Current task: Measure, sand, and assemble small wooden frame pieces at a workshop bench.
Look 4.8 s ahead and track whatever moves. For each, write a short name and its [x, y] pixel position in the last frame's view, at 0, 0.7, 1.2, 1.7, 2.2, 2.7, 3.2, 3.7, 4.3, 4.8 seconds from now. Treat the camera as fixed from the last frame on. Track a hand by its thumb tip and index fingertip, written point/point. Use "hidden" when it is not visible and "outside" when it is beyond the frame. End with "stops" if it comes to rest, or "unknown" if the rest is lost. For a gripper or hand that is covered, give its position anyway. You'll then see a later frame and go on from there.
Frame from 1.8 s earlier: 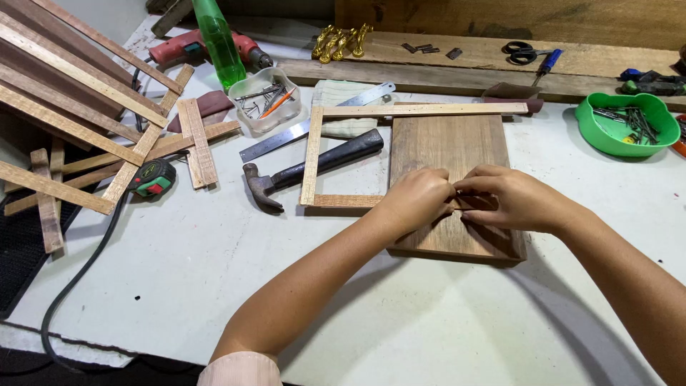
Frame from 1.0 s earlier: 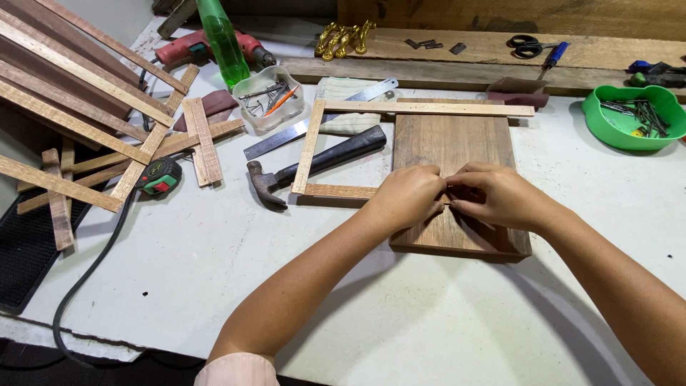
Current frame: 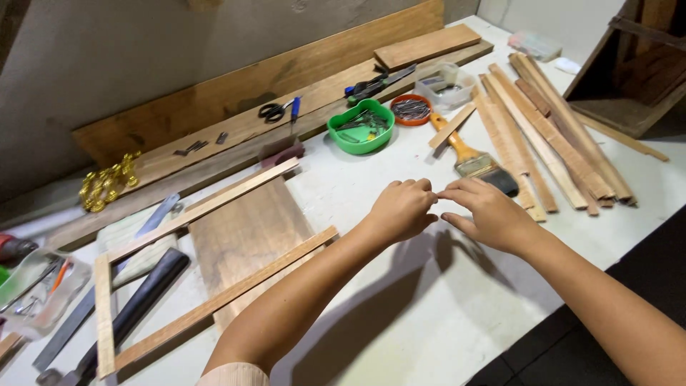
short wooden strip: [452, 125] [452, 125] [452, 125] [452, 125] [452, 125] [459, 115] [467, 125] [426, 139] [323, 194] [250, 236]
left hand: [434, 222]/[430, 208] [532, 158]/[534, 151] [534, 148]/[542, 133] [535, 150]/[538, 131] [519, 135]/[519, 118] [456, 131]/[450, 119] [465, 131]/[469, 124] [428, 138]/[440, 142] [312, 196]/[331, 203] [238, 233]/[265, 231]
right hand: [444, 219]/[440, 196] [550, 157]/[557, 134] [553, 144]/[553, 135] [541, 150]/[550, 141] [549, 148]/[546, 137] [498, 130]/[496, 124] [475, 130]/[475, 129] [441, 123]/[454, 99] [356, 155]/[352, 150] [285, 171]/[276, 171]

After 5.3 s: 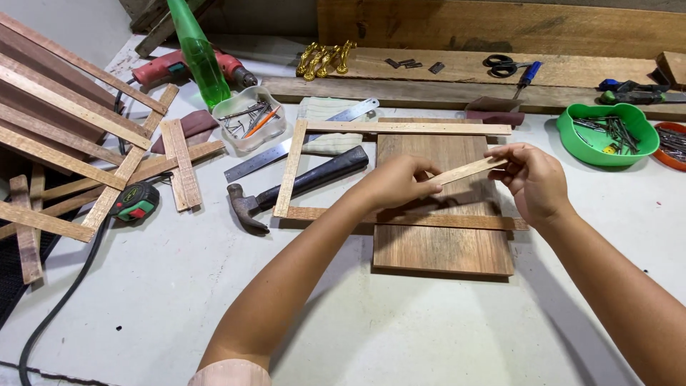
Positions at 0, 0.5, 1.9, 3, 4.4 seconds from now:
U-shaped wooden frame: [397, 219] [397, 219] [391, 218] [402, 172] [406, 147]
short wooden strip: [448, 177] [440, 211] [425, 181] [425, 181] [440, 197]
left hand: [440, 188]/[442, 177] [433, 219]/[430, 201] [367, 121]/[370, 119] [393, 98]/[395, 85] [424, 206]/[428, 193]
right hand: [520, 151]/[500, 150] [444, 242]/[443, 215] [444, 123]/[439, 112] [434, 95]/[433, 88] [459, 201]/[452, 189]

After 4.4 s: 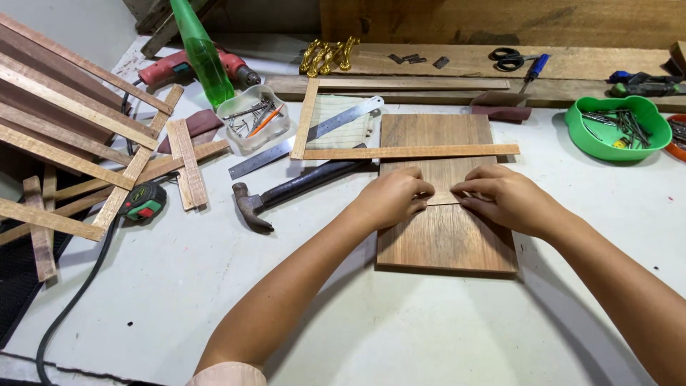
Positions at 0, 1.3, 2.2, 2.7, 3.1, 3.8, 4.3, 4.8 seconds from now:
short wooden strip: [443, 198] [443, 207] [443, 207] [443, 207] [435, 206] stops
folded maroon sandpaper: [501, 108] [505, 88] [531, 87] [469, 188] [451, 205] [447, 208] [447, 207] [452, 206]
left hand: [426, 208]/[430, 195] [492, 109]/[491, 86] [509, 82]/[530, 60] [462, 198]/[462, 180] [436, 217]/[436, 211] [421, 221]/[427, 219] [423, 225]/[429, 219] [421, 220]/[429, 214]
right hand: [461, 202]/[454, 191] [507, 105]/[512, 74] [522, 98]/[540, 72] [483, 201]/[474, 181] [465, 239]/[455, 211] [459, 235]/[451, 211] [459, 238]/[451, 213] [474, 236]/[462, 211]

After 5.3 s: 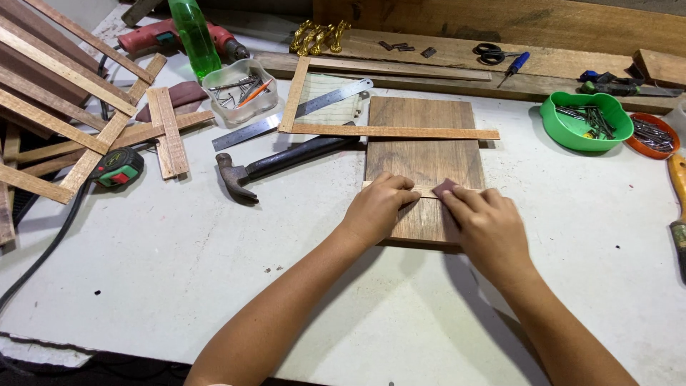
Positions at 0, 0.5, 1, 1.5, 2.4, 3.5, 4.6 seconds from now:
short wooden strip: [424, 192] [425, 194] [432, 193] [409, 187] [429, 194] [435, 181] [419, 180]
folded maroon sandpaper: [444, 190] [440, 189] [485, 192] [433, 181] [420, 185] [423, 174] [381, 168]
left hand: [412, 205]/[416, 196] [413, 202]/[418, 192] [409, 200]/[403, 188] [386, 192]/[391, 170] [456, 225]/[427, 175] [424, 202]/[423, 180] [377, 192]/[377, 182]
right hand: [470, 216]/[453, 196] [459, 220]/[448, 195] [512, 209]/[490, 197] [455, 209]/[442, 187] [446, 212]/[440, 194] [449, 191]/[442, 174] [454, 189]/[455, 170]

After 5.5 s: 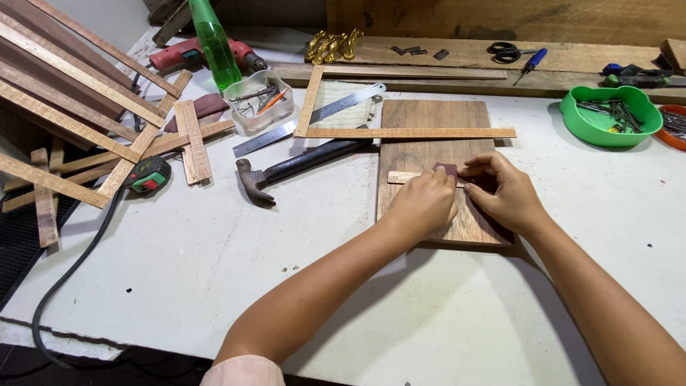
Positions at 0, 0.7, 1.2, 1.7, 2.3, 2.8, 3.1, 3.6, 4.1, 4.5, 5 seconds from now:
short wooden strip: [456, 181] [460, 184] [448, 184] [439, 184] [436, 184] [452, 186] [444, 184] [435, 182] [454, 181] [439, 183] [444, 182]
folded maroon sandpaper: [445, 172] [447, 183] [429, 177] [405, 177] [400, 180] [437, 181] [432, 166] [400, 179] [435, 181] [413, 176] [417, 177]
left hand: [448, 198]/[444, 183] [427, 199]/[444, 187] [415, 193]/[430, 180] [388, 194]/[404, 180] [383, 194]/[399, 183] [420, 194]/[435, 183] [409, 181]/[427, 168] [382, 195]/[397, 183] [411, 192]/[432, 183] [396, 190]/[411, 182] [395, 192]/[414, 182]
right hand: [467, 187]/[471, 166] [470, 189]/[473, 171] [469, 191]/[470, 175] [470, 191]/[472, 176] [469, 190]/[472, 176] [467, 193]/[467, 170] [472, 188]/[458, 166] [462, 191]/[454, 178] [465, 187]/[460, 163] stops

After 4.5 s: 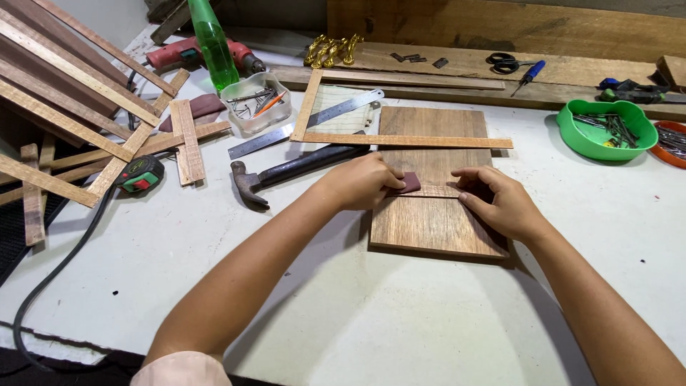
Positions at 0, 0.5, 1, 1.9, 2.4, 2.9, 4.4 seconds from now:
folded maroon sandpaper: [408, 182] [412, 184] [447, 184] [474, 181] [465, 193] [440, 188] [452, 193]
left hand: [391, 196]/[406, 189] [390, 199]/[409, 189] [422, 199]/[431, 195] [420, 192]/[424, 175] [422, 194]/[427, 183] [422, 193]/[423, 185] [417, 195]/[417, 188]
right hand: [460, 198]/[456, 175] [463, 197]/[458, 172] [458, 196]/[455, 170] [486, 197]/[470, 172] [486, 208]/[471, 192] [456, 199]/[443, 187] [466, 203]/[456, 192]

